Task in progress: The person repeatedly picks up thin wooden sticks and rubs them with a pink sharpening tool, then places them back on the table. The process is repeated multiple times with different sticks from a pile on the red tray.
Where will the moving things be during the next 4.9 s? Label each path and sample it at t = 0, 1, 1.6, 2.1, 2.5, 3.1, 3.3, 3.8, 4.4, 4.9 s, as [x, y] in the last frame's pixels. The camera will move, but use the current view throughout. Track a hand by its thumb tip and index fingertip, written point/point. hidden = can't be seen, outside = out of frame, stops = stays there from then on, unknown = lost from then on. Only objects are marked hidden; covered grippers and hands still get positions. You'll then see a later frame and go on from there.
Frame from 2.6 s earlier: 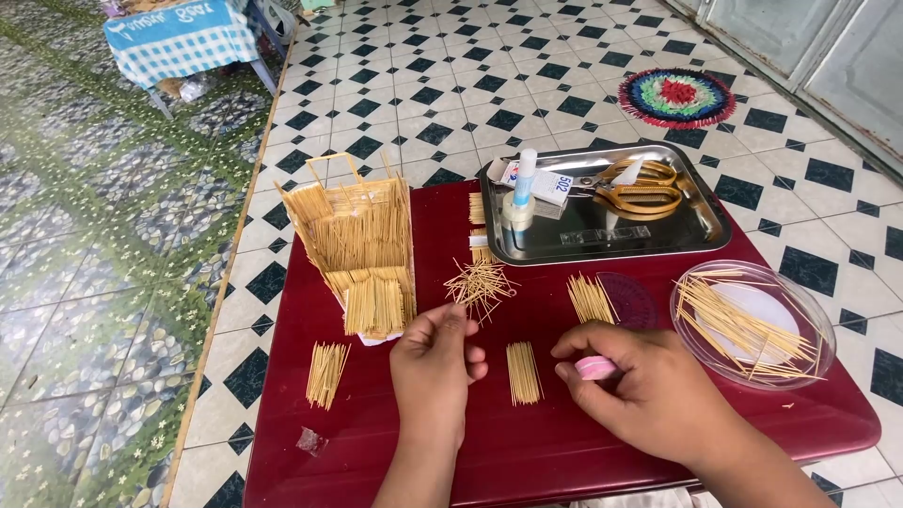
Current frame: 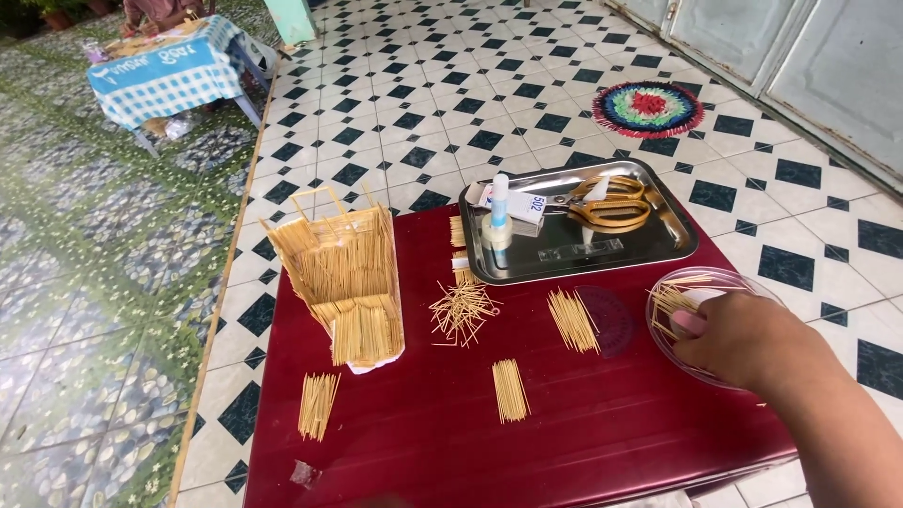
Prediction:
pink sharpening tool: [686, 323] [551, 388] [547, 413] [547, 416] [548, 414] [547, 414] [550, 415] [548, 420] [605, 346] [703, 312]
right hand: [680, 333]/[714, 359] [522, 410]/[528, 424] [516, 470]/[491, 366] [522, 463]/[493, 379] [522, 463]/[495, 378] [520, 458]/[496, 381] [518, 454]/[498, 385] [512, 428]/[496, 391] [585, 353]/[570, 325] [680, 329]/[733, 346]

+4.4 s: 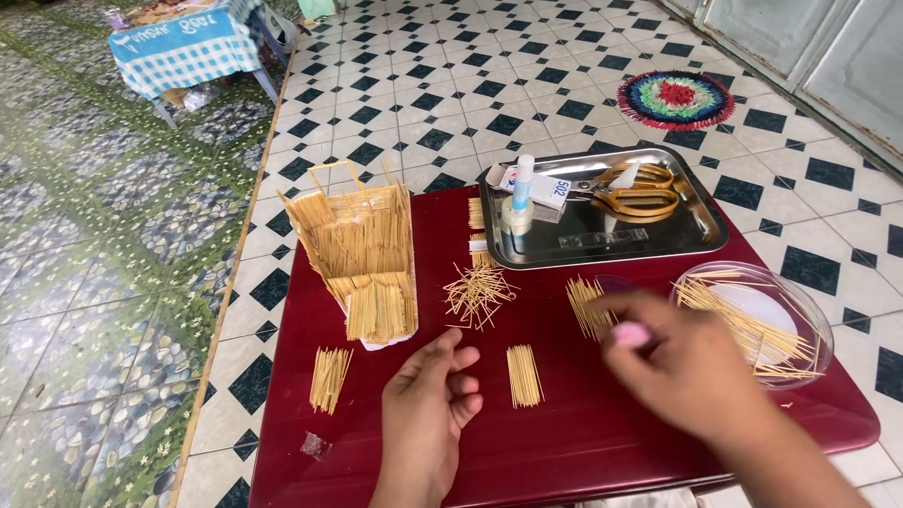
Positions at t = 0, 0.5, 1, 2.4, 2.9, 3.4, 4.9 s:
pink sharpening tool: [629, 334] [732, 307] [716, 308] [561, 354] [546, 374] [552, 341] [543, 379]
thin wooden stick: hidden hidden hidden [537, 382] [533, 405] [531, 394] [542, 412]
left hand: [451, 344]/[461, 330] [438, 361]/[453, 346] [446, 357]/[461, 343] [543, 404]/[545, 398] [539, 399]/[548, 403] [530, 398]/[546, 404] [548, 408]/[550, 420]
right hand: [608, 340]/[593, 311] [706, 323]/[763, 343] [700, 311]/[735, 344] [564, 371]/[547, 372] [557, 372]/[562, 395] [551, 351]/[564, 378] [554, 377]/[569, 402]

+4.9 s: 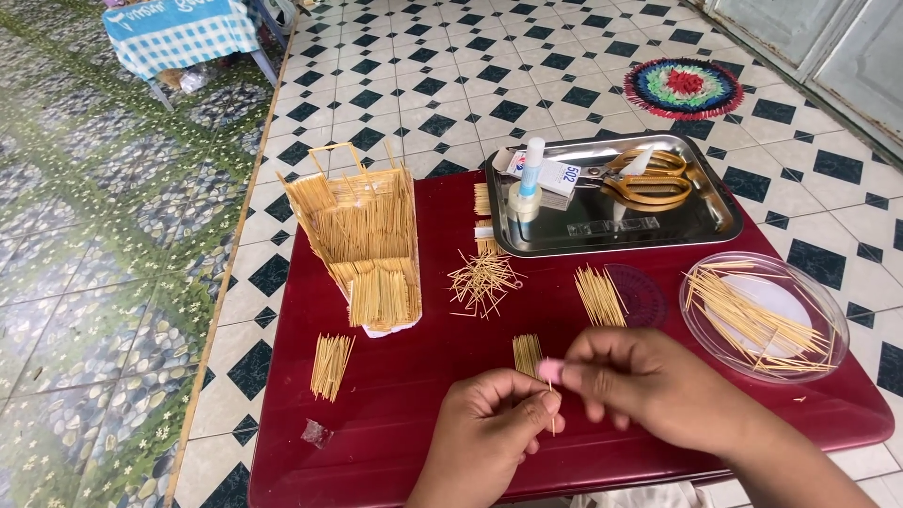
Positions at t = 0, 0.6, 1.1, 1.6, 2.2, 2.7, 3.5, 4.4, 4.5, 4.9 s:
pink sharpening tool: [553, 370] [582, 389] [579, 396] [578, 396] [580, 398] [578, 401] [577, 401] [606, 358] [606, 360] [697, 283]
thin wooden stick: [552, 404] [537, 385] [541, 390] [543, 390] [543, 391] [542, 392] [542, 392] [501, 359] [510, 362] hidden
left hand: [558, 400]/[560, 412] [540, 387]/[546, 397] [542, 389]/[550, 398] [544, 392]/[551, 401] [545, 392]/[551, 400] [553, 390]/[549, 402] [554, 389]/[546, 401] [502, 365]/[506, 369] [502, 367]/[508, 367] [510, 374]/[519, 369]
right hand: [564, 367]/[580, 394] [545, 446]/[525, 339] [544, 442]/[526, 349] [547, 438]/[532, 352] [534, 451]/[520, 348] [539, 444]/[523, 350] [541, 441]/[523, 347] [577, 379]/[567, 301] [577, 378]/[566, 302] [672, 309]/[660, 269]

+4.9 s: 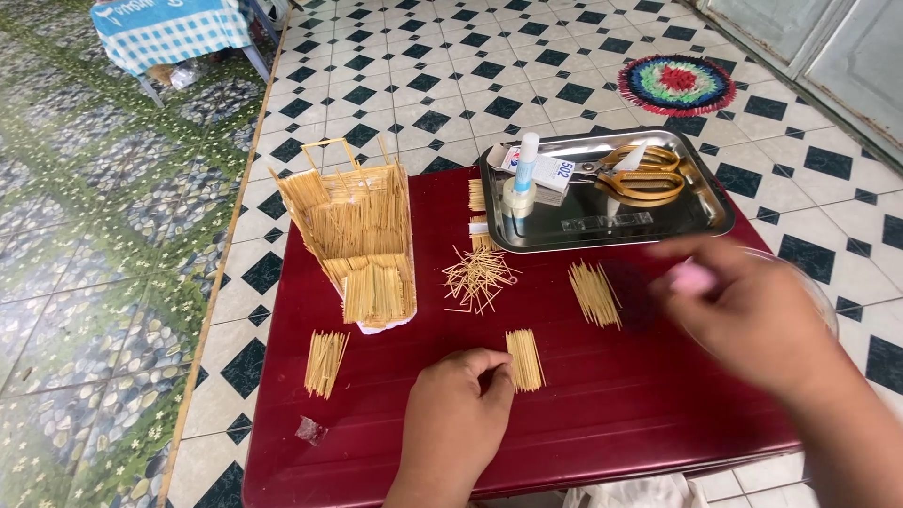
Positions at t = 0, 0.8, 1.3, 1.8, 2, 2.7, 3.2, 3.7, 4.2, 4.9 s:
pink sharpening tool: [690, 278] [733, 273] [716, 258] [597, 325] [585, 341] [555, 363] [563, 313] [541, 367] [542, 372] [546, 362]
thin wooden stick: hidden hidden hidden [555, 358] [539, 360] [542, 373] [543, 372] [537, 386] [549, 401] [548, 397]
left hand: [505, 369]/[514, 364] [500, 361]/[514, 361] [500, 362]/[516, 359] [560, 385]/[564, 368] [551, 382]/[555, 373] [547, 385]/[554, 390] [544, 385]/[558, 390] [539, 370]/[538, 388] [555, 388]/[558, 393] [550, 387]/[561, 392]
right hand: [666, 303]/[653, 264] [710, 277]/[726, 277] [708, 259]/[716, 277] [562, 343]/[554, 348] [576, 324]/[568, 346] [562, 358]/[571, 383] [565, 322]/[576, 356] [557, 367]/[549, 389] [549, 369]/[573, 395] [561, 352]/[568, 379]

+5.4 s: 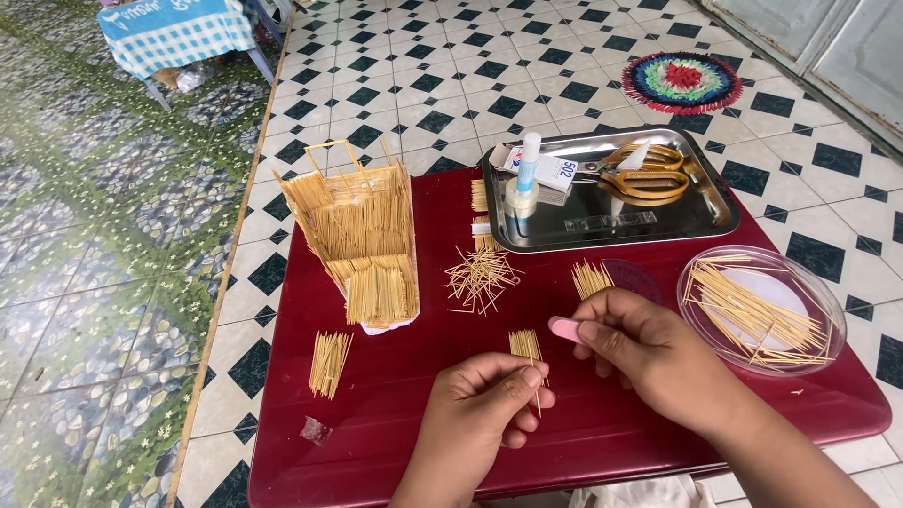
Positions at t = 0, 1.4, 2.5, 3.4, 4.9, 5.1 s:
pink sharpening tool: [567, 329] [588, 390] [591, 387] [590, 389] [587, 362] [587, 341]
thin wooden stick: [535, 381] [542, 378] [536, 372] [532, 368] [542, 364] [544, 365]
left hand: [536, 373]/[551, 370] [543, 378]/[550, 389] [536, 373]/[543, 382] [531, 366]/[536, 375] [534, 374]/[535, 373] [543, 372]/[532, 366]
right hand: [579, 327]/[572, 337] [546, 427]/[532, 343] [550, 416]/[542, 347] [547, 399]/[544, 361] [558, 371]/[555, 369] [555, 360]/[558, 373]

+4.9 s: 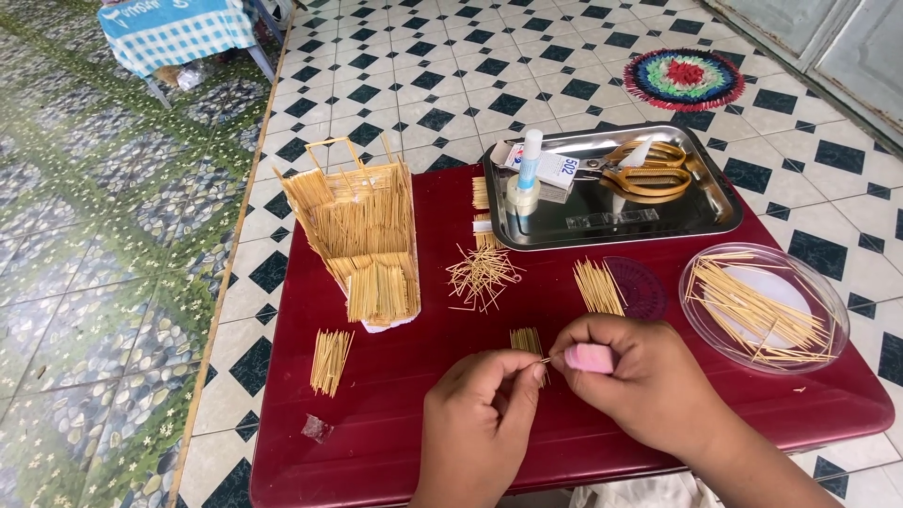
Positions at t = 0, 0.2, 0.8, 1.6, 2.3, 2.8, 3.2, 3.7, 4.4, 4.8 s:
pink sharpening tool: [588, 358] [588, 338] [597, 325] [764, 235] [791, 260] [757, 263] [761, 264] [762, 260] [579, 352] [587, 359]
thin wooden stick: [543, 361] [545, 362] [541, 353] [499, 331] [464, 314] stops
left hand: [536, 371]/[536, 369] [544, 369]/[533, 362] [529, 364]/[530, 367] [484, 286]/[479, 265] [475, 402]/[476, 379] [463, 352]/[471, 340] [463, 350]/[471, 340] [464, 351]/[473, 343] [530, 370]/[536, 355] [514, 362]/[522, 358]
right hand: [560, 368]/[556, 366] [556, 357]/[559, 370] [563, 339]/[561, 348] [714, 233]/[700, 239] [769, 264]/[781, 292] [749, 252]/[742, 260] [746, 257]/[752, 267] [746, 256]/[768, 276] [537, 365]/[542, 385] [546, 384]/[531, 341]

